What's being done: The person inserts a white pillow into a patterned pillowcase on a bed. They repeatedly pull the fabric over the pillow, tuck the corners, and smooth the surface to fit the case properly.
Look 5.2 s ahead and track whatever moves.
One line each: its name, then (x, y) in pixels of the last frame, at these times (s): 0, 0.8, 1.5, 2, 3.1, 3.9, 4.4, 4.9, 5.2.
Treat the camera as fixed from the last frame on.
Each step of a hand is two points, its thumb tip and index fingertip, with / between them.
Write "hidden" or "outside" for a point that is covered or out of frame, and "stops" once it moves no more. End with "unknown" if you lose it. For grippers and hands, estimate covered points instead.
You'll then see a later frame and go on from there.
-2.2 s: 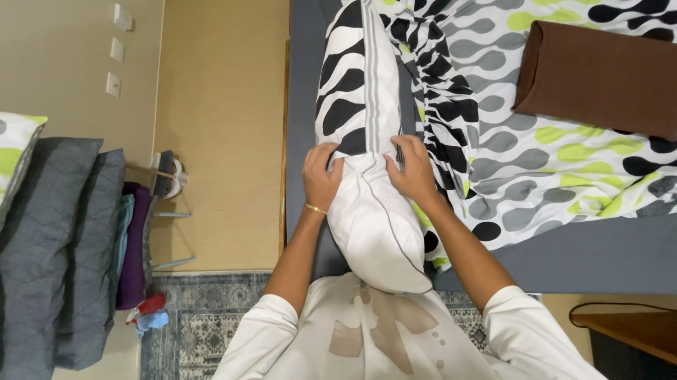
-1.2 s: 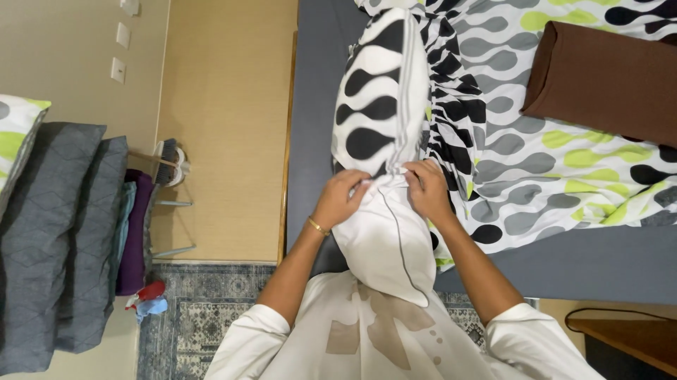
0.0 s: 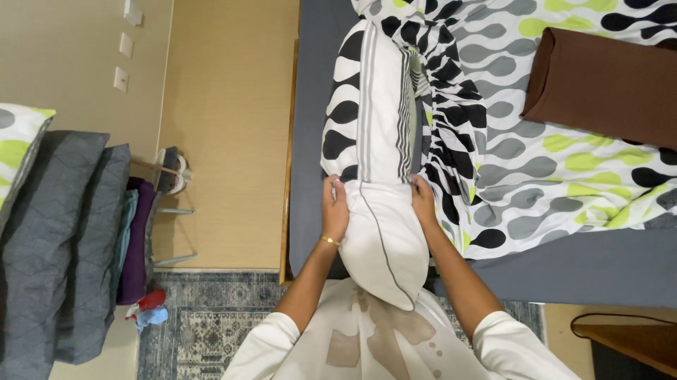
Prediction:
white pillow: (383, 237) (384, 212) (384, 242) (377, 242) (376, 254) (375, 273) (378, 278) stops
patterned pillowcase: (369, 106) (408, 92) (390, 123) (383, 129) (384, 139) (380, 164) (383, 168) stops
left hand: (341, 185)/(342, 179) (351, 163)/(350, 150) (346, 203)/(354, 204) (338, 208)/(344, 208) (342, 188)/(345, 187) (321, 127)/(317, 130) (322, 128)/(321, 135) (318, 135)/(314, 140) (318, 159)/(318, 160)
right hand: (411, 183)/(406, 179) (417, 166)/(416, 154) (436, 190)/(429, 182) (424, 194)/(420, 184) (430, 171)/(432, 170) (444, 125)/(445, 124) (447, 132)/(448, 135) (449, 131)/(447, 139) (449, 143)/(451, 151)

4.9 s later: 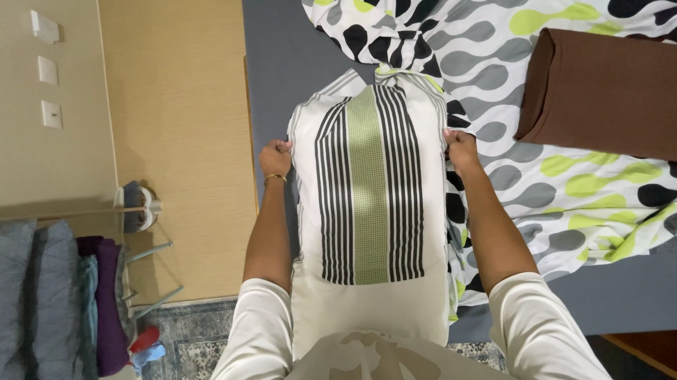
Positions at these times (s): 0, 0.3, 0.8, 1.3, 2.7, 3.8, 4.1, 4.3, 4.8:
white pillow: (369, 308) (370, 309) (369, 301) (374, 299) (365, 303) (358, 311) (357, 321) (356, 322) (361, 317)
patterned pillowcase: (368, 182) (370, 182) (369, 174) (364, 174) (363, 178) (355, 186) (354, 197) (352, 197) (373, 198)
left hand: (288, 142)/(285, 147) (292, 171)/(293, 172) (294, 170)/(297, 171) (340, 154)/(334, 156) (349, 148)/(351, 151) (301, 152)/(305, 158) (312, 168)/(305, 175) (302, 168)/(298, 181) (337, 203)/(330, 206)
right hand: (446, 130)/(444, 137) (446, 144)/(448, 151) (439, 152)/(439, 152) (412, 149)/(414, 152) (402, 143)/(402, 145) (403, 163)/(403, 158) (416, 159)/(414, 160) (423, 157)/(419, 160) (428, 158)/(432, 167)

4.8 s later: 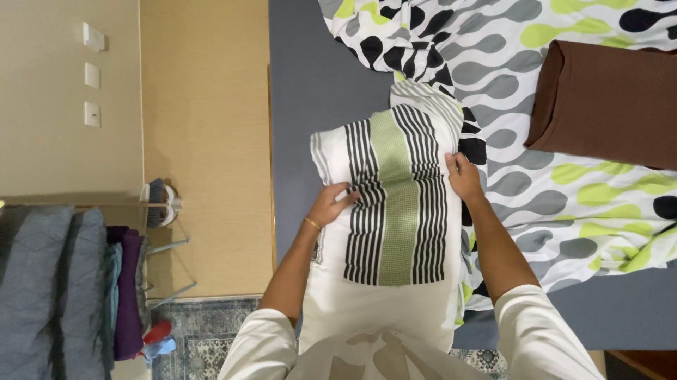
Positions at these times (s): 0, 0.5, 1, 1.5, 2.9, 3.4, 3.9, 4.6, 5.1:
white pillow: (379, 308) (370, 303) (372, 300) (372, 304) (380, 271) (382, 268) (378, 279) (380, 286) (378, 291)
patterned pillowcase: (392, 192) (377, 189) (375, 187) (374, 192) (385, 156) (380, 151) (395, 163) (386, 166) (390, 173)
left hand: (358, 195)/(351, 198) (332, 169)/(331, 178) (329, 168)/(329, 171) (329, 178)/(332, 174) (326, 225)/(319, 219) (332, 223)/(336, 217) (337, 239)/(341, 236) (346, 244)/(352, 245) (337, 233)/(340, 234)
right hand: (446, 155)/(450, 165) (428, 176)/(433, 185) (427, 167)/(426, 180) (431, 178)/(429, 193) (459, 202)/(460, 203) (443, 222)/(440, 221) (448, 238)/(445, 236) (458, 255)/(448, 249) (442, 276)/(437, 273)

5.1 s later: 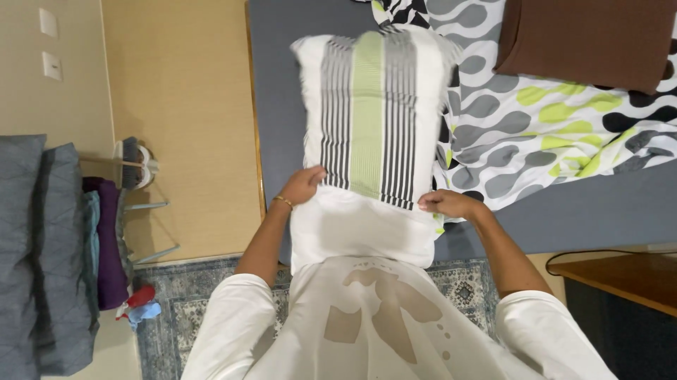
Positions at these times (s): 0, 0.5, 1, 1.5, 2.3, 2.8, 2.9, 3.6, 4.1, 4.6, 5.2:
white pillow: (364, 228) (373, 234) (369, 218) (369, 222) (367, 226) (369, 219) (369, 218) (370, 218) (373, 212) (376, 225) (376, 222)
patterned pillowcase: (370, 114) (383, 123) (368, 101) (380, 107) (372, 108) (362, 102) (355, 100) (375, 60) (375, 64) (373, 84) (364, 86)
left hand: (323, 174)/(326, 178) (340, 209)/(342, 212) (339, 184)/(332, 167) (330, 181)/(340, 172) (336, 202)/(338, 199) (342, 181)/(327, 160) (339, 176)/(322, 158) (356, 160)/(353, 140) (355, 154)/(355, 154) (351, 178)/(354, 178) (347, 185)/(350, 185)
right hand: (423, 209)/(418, 209) (437, 202)/(427, 202) (411, 189)/(409, 171) (410, 193)/(404, 192) (414, 205)/(414, 205) (426, 165)/(420, 165) (420, 157)/(415, 157) (365, 144)/(371, 147) (387, 132)/(391, 118) (406, 183)/(400, 181) (403, 174)/(400, 171)

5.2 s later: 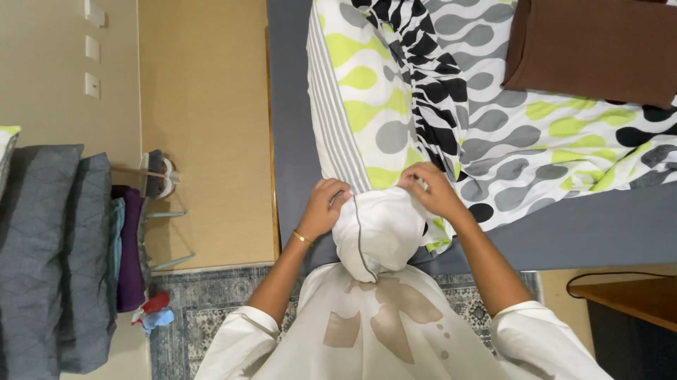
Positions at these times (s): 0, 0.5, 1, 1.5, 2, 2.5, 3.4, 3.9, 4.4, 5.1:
white pillow: (378, 230) (361, 209) (368, 195) (374, 207) (376, 213) (378, 220) (379, 222) (376, 228) (377, 231) (385, 235)
patterned pillowcase: (365, 100) (345, 83) (355, 82) (366, 90) (369, 99) (383, 106) (381, 106) (379, 108) (383, 110) (389, 121)
left hand: (350, 194)/(352, 194) (331, 161)/(303, 143) (336, 168)/(326, 149) (317, 157)/(321, 156) (321, 167)/(326, 165) (320, 179)/(327, 175) (345, 187)/(351, 186) (343, 180)/(350, 181) (343, 186)/(349, 185) (345, 220)/(354, 216)
right hand: (404, 184)/(400, 181) (399, 154)/(411, 156) (392, 150)/(405, 149) (406, 170)/(402, 172) (418, 184)/(410, 186) (414, 194)/(411, 198) (414, 186)/(411, 189) (407, 202)/(406, 207) (409, 208)/(405, 211) (413, 195)/(410, 197)

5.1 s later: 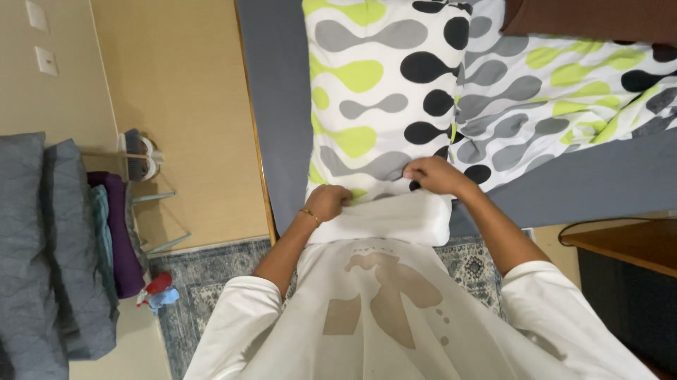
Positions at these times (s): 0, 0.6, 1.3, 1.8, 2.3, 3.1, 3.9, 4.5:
white pillow: (381, 218) (376, 210) (362, 187) (364, 189) (366, 208) (377, 225) (366, 188) (370, 156)
patterned pillowcase: (381, 97) (369, 85) (331, 43) (331, 45) (331, 56) (356, 77) (342, 44) (355, 30)
left hand: (339, 204)/(349, 199) (404, 178)/(401, 152) (324, 125)/(325, 115) (330, 133)/(330, 127) (331, 148)/(337, 142) (349, 203)/(355, 200) (321, 135)/(323, 130) (296, 148)/(289, 149)
right hand: (409, 177)/(406, 179) (416, 168)/(422, 167) (360, 150)/(360, 158) (377, 123)/(374, 121) (385, 168)/(381, 168) (390, 169)/(386, 169) (389, 129)/(388, 122) (342, 136)/(342, 133)

